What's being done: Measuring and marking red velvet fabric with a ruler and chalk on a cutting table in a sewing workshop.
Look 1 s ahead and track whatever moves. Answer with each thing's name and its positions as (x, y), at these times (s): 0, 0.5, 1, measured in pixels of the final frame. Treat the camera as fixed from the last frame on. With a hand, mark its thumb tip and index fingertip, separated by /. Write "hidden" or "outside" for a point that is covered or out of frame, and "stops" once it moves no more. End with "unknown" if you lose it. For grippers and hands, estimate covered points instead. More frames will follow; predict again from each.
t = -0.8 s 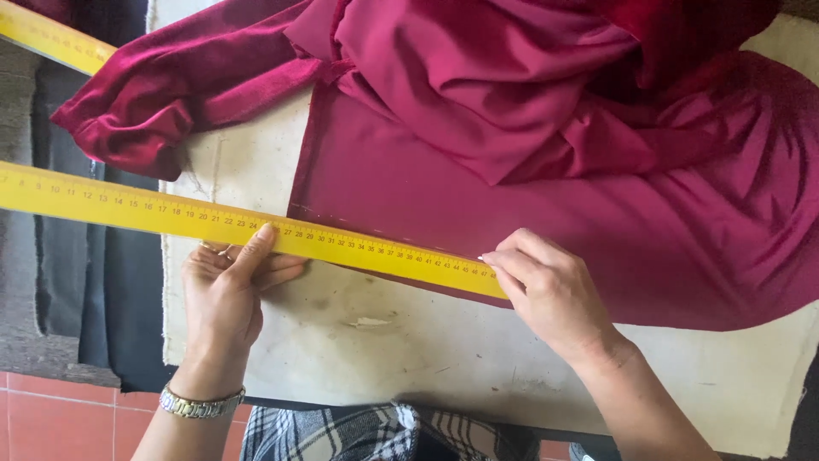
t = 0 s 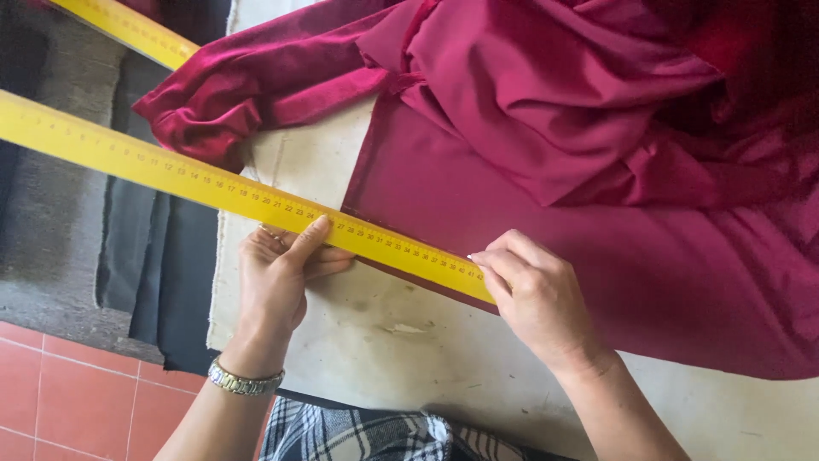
small piece of tailor's chalk: (473, 257) (426, 239) (381, 219)
right hand: (479, 267)/(473, 261) (431, 244)/(424, 241) (389, 224)/(380, 222)

